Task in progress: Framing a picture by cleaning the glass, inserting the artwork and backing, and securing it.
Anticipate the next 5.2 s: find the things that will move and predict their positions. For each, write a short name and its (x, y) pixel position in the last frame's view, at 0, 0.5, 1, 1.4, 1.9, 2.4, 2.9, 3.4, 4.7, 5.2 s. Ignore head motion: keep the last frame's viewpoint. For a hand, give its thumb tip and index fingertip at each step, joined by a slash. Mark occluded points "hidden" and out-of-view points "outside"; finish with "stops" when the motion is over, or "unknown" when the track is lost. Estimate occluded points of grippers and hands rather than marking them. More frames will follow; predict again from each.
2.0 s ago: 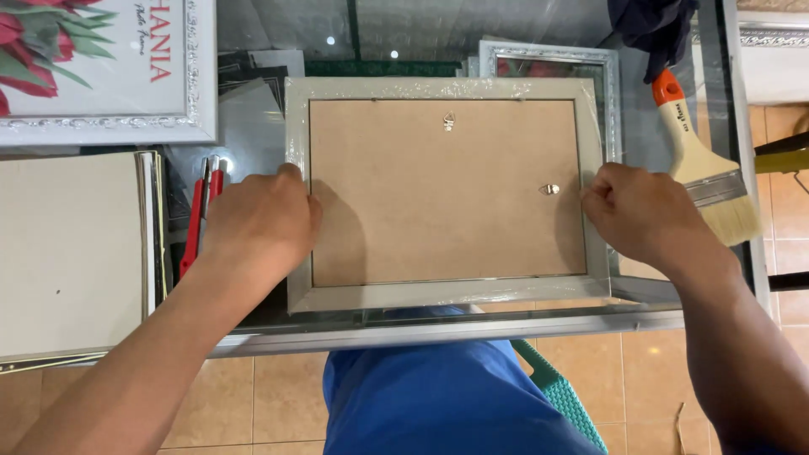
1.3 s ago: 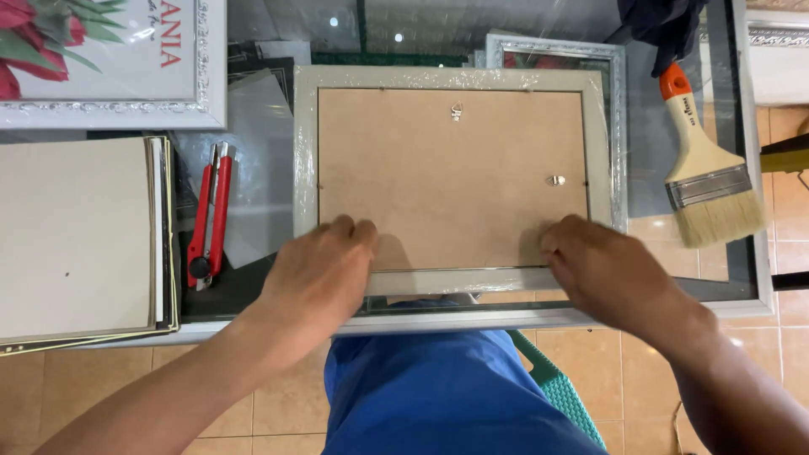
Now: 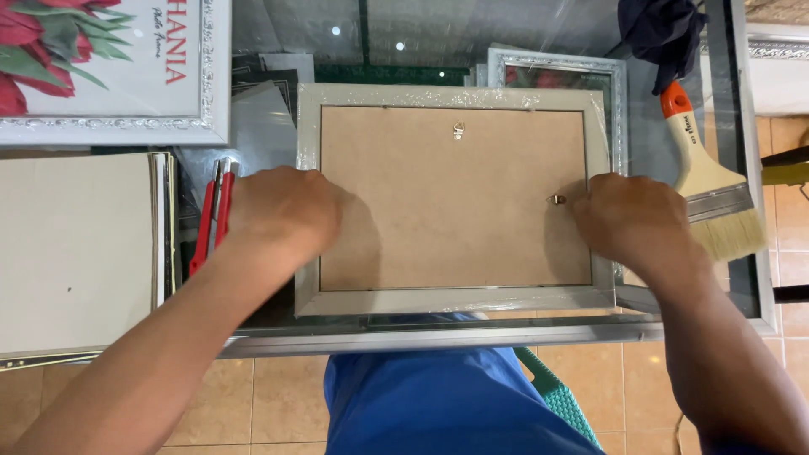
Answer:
white picture frame with tulip print: (455, 198) (450, 192) (449, 192) (454, 204) (466, 207) (475, 198) (475, 198) (463, 216) hidden hidden
left hand: (316, 208)/(304, 223) (364, 108)/(364, 123) (373, 102)/(377, 116) (336, 206)/(286, 185) (243, 157)/(210, 180) (264, 164)/(247, 197) (265, 161)/(245, 198) (263, 198)/(225, 174) (459, 78)/(425, 24) (460, 75)/(427, 24)
right hand: (591, 203)/(604, 216) (546, 108)/(552, 105) (524, 113)/(532, 117) (573, 222)/(612, 186) (684, 168)/(707, 185) (667, 155)/(685, 181) (666, 155)/(694, 173) (638, 200)/(651, 192) unknown

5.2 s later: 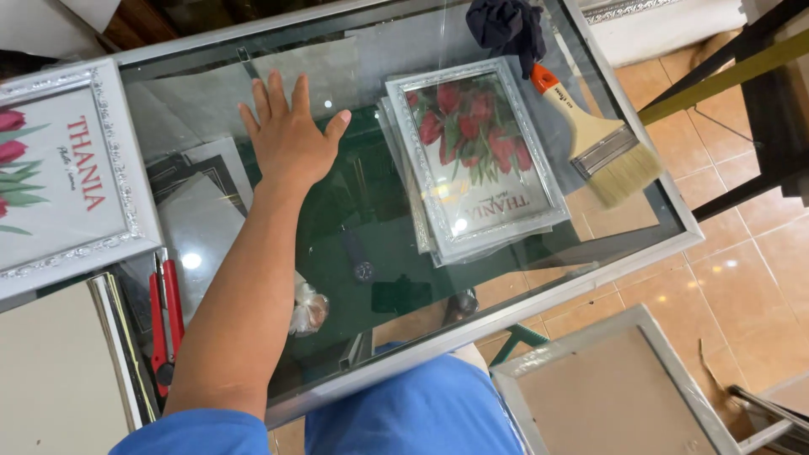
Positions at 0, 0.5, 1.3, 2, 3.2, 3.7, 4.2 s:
white picture frame with tulip print: hidden (525, 352) (476, 157) (454, 144) stops

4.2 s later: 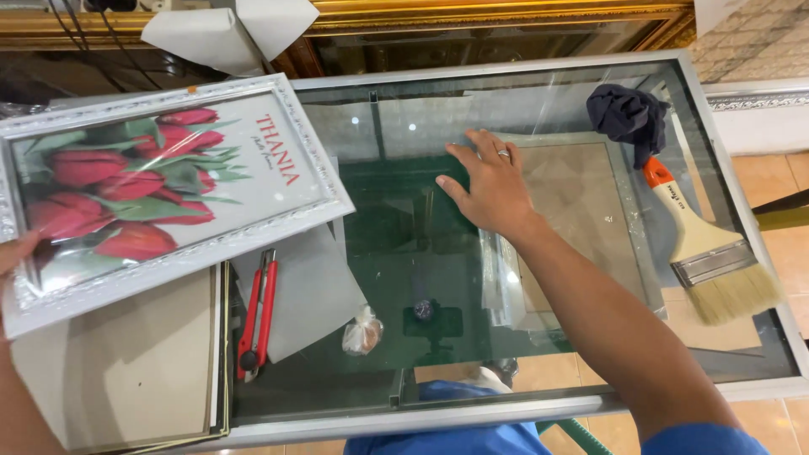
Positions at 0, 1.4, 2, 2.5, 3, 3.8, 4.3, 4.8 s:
white picture frame with tulip print: hidden (503, 313) (455, 270) (480, 267) (474, 274) (462, 280) stops
red utility knife: (258, 316) (258, 316) (258, 316) (258, 316) (258, 316) (263, 288) (379, 281) (417, 278)
right hand: (442, 182)/(451, 149) (719, 272)/(704, 240) (625, 242)/(603, 248) (601, 237)/(615, 198) (593, 249)/(609, 204) (601, 247)/(610, 204) (556, 303)/(539, 245) (439, 321)/(436, 262)

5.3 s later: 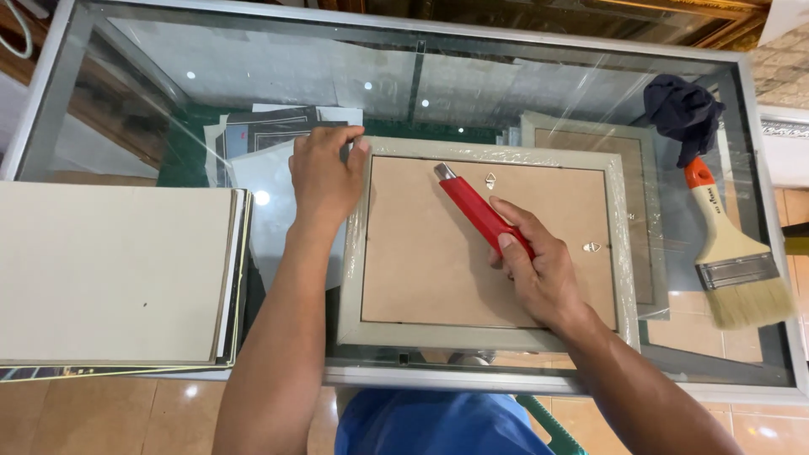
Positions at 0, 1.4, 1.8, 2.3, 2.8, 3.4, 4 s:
red utility knife: (487, 217) (432, 157) (568, 164) (679, 193) (675, 307) (457, 210) (404, 321)
left hand: (362, 145)/(363, 134) (367, 135)/(370, 136) (372, 135)/(370, 136) (384, 136)/(367, 135) (384, 135)/(366, 137) (371, 136)/(368, 137) (371, 135)/(368, 138)
right hand: (503, 234)/(489, 203) (452, 173)/(423, 159) (584, 174)/(558, 158) (688, 208)/(680, 182) (696, 326)/(690, 290) (482, 218)/(461, 199) (428, 344)/(406, 312)

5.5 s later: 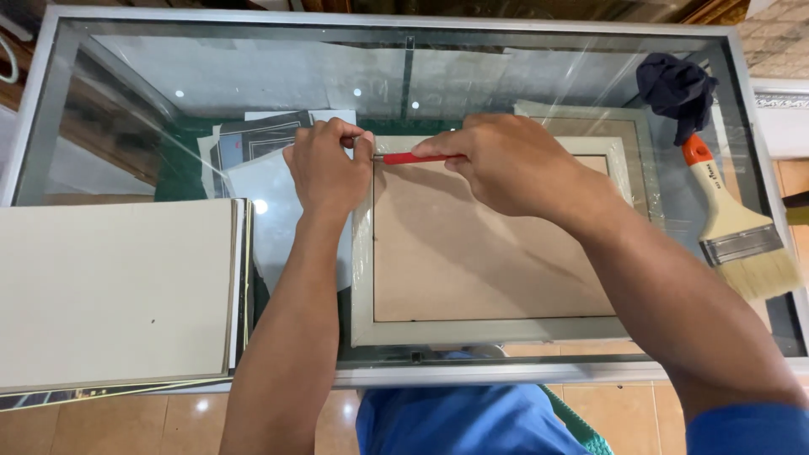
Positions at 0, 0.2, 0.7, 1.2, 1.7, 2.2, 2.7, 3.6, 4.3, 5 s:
red utility knife: (426, 157) (471, 153) (711, 168) (717, 249) (709, 174) (712, 318) (526, 223) (467, 307) (652, 253) (522, 143)
right hand: (458, 162)/(428, 152) (507, 159)/(476, 147) (734, 180)/(702, 165) (709, 267)/(694, 239) (677, 190)/(663, 166) (730, 339)/(701, 302) (481, 214)/(460, 193) (488, 310)/(461, 307) (684, 257)/(638, 249) (527, 147)/(501, 145)

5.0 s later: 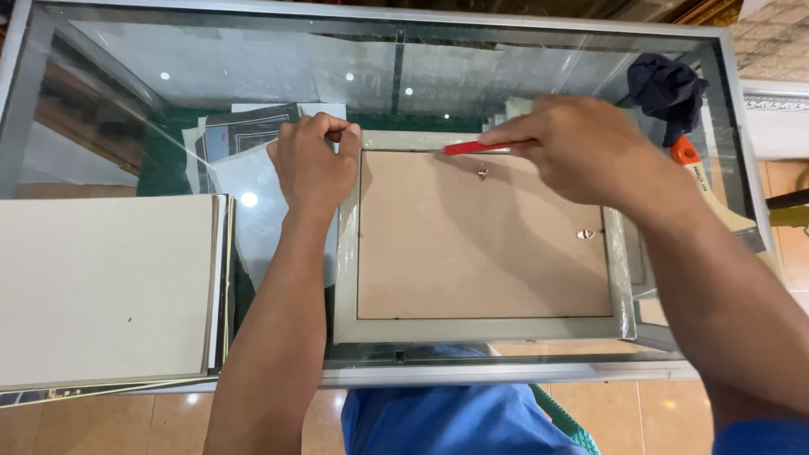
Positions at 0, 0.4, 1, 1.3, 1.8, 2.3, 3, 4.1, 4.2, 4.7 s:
red utility knife: (496, 145) (699, 155) (626, 133) (651, 137) stops
left hand: (352, 134)/(350, 140) (356, 132)/(354, 137) (363, 128)/(358, 118) (406, 147)/(408, 143) (415, 142)/(409, 146) (384, 149)/(375, 155) (366, 233)/(353, 250) (390, 316)/(388, 322) (401, 310)/(399, 331) (379, 287)/(371, 296)
right hand: (513, 144)/(488, 142) (733, 159)/(700, 149) (616, 171)/(610, 156) (556, 149)/(558, 143) (553, 152)/(558, 153) (577, 166)/(578, 163) (619, 226)/(627, 233) (583, 314)/(591, 323) (581, 310)/(589, 321) (614, 267)/(618, 266)

